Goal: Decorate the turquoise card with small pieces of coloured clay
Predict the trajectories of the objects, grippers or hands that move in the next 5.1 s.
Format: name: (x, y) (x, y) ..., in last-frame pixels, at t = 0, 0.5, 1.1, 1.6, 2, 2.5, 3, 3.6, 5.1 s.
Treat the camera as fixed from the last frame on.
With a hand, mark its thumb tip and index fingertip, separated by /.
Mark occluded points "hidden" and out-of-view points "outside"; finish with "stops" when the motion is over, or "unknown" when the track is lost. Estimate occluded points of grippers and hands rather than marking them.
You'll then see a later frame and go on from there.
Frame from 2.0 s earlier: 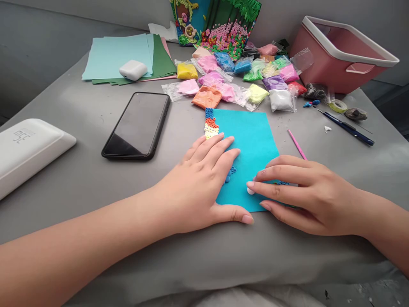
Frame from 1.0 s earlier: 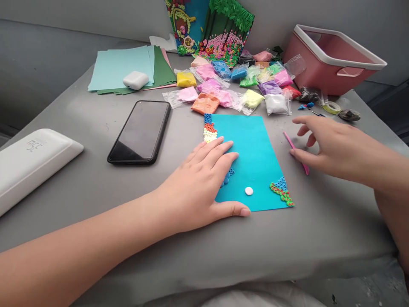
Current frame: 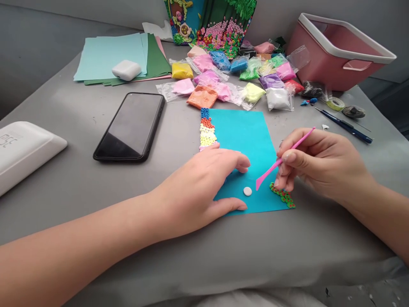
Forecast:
pink clay sculpting tool: (285, 158) (273, 169) (272, 168) (276, 165) (279, 164) (274, 167) (273, 167) (274, 166) (300, 195)
left hand: (242, 201)/(246, 175) (241, 201)/(253, 180) (242, 201)/(251, 183) (242, 200)/(251, 184) (242, 199)/(252, 184) (242, 199)/(252, 186) (242, 200)/(251, 188) (242, 199)/(251, 183) (241, 199)/(251, 182)
right hand: (277, 154)/(284, 159) (262, 172)/(272, 175) (260, 172)/(272, 175) (264, 168)/(274, 169) (268, 162)/(275, 168) (265, 164)/(272, 169) (263, 164)/(273, 169) (264, 164)/(273, 171) (283, 192)/(267, 202)

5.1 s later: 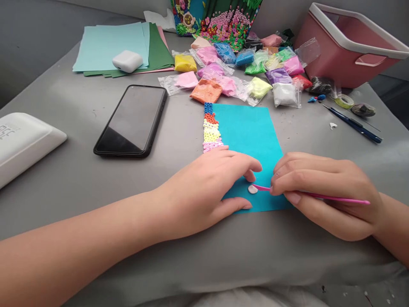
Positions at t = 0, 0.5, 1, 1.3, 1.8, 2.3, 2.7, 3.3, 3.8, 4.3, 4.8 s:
pink clay sculpting tool: (310, 195) (306, 202) (310, 209) (311, 212) (326, 205) (307, 193) (305, 211) (302, 189) (297, 184) (295, 179) (304, 190)
right hand: (291, 192)/(274, 202) (292, 201)/(279, 215) (295, 206)/(287, 220) (295, 208)/(286, 223) (307, 200)/(296, 220) (287, 191)/(276, 202) (288, 207)/(278, 215) (287, 189)/(275, 194) (283, 189)/(271, 195) (279, 187)/(270, 193) (277, 202)/(274, 203)

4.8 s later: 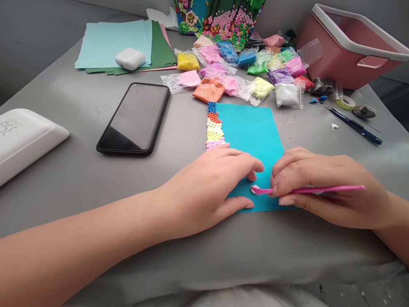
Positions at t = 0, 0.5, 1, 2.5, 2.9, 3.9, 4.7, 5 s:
pink clay sculpting tool: (307, 189) (301, 229) (302, 229) (318, 214) (302, 232) (293, 231) (301, 234) (331, 161)
left hand: (249, 198)/(258, 184) (252, 199)/(258, 181) (252, 199)/(258, 182) (252, 187)/(257, 182) (254, 195)/(257, 194) (251, 192)/(260, 183) (251, 190)/(260, 179) (251, 188)/(262, 181)
right hand: (280, 202)/(277, 202) (281, 217)/(275, 223) (283, 219)/(274, 225) (293, 209)/(284, 215) (291, 218)/(276, 223) (285, 216)/(263, 223) (287, 217)/(271, 221) (298, 170)/(290, 172)

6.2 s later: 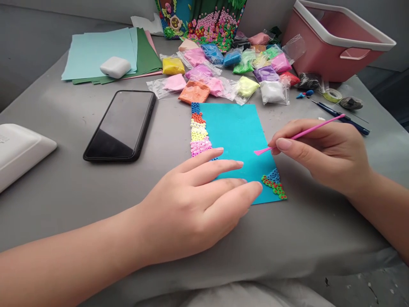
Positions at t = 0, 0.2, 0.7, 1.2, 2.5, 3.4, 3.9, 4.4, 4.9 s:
pink clay sculpting tool: (299, 135) (299, 134) (298, 132) (314, 128) (290, 133) (273, 162) (268, 165) (270, 163) (274, 161)
left hand: (238, 201)/(252, 194) (245, 213)/(250, 190) (246, 216)/(252, 196) (223, 190)/(247, 187) (216, 187)/(238, 160) (235, 195)/(240, 169) (235, 196)/(240, 172) stops
right hand: (276, 143)/(273, 151) (273, 143)/(271, 151) (274, 140)/(273, 148) (286, 134)/(277, 131) (272, 142)/(276, 138) (261, 167)/(262, 174) (259, 168)/(260, 175) (258, 167)/(259, 173) (261, 165)/(263, 172)

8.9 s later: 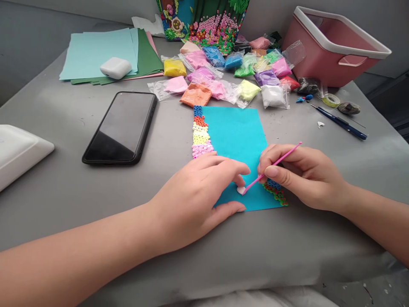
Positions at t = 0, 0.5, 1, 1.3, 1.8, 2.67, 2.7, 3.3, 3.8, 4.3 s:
pink clay sculpting tool: (272, 167) (270, 167) (294, 175) (288, 187) (286, 195) (289, 201) (287, 201) (286, 205) stops
left hand: (240, 202)/(247, 183) (240, 200)/(249, 183) (240, 200)/(245, 174) (242, 198)/(243, 174) (242, 198)/(242, 176) (241, 200)/(241, 175) (241, 200)/(242, 174) (243, 200)/(243, 174) (241, 199)/(247, 183) (242, 198)/(246, 182)
right hand: (263, 169)/(264, 177) (261, 172)/(262, 178) (271, 180)/(274, 183) (267, 191)/(270, 201) (269, 194)/(271, 207) (270, 199)/(275, 212) (271, 198)/(276, 212) (272, 201)/(273, 213) (271, 202)/(277, 215) (274, 203)/(278, 216)

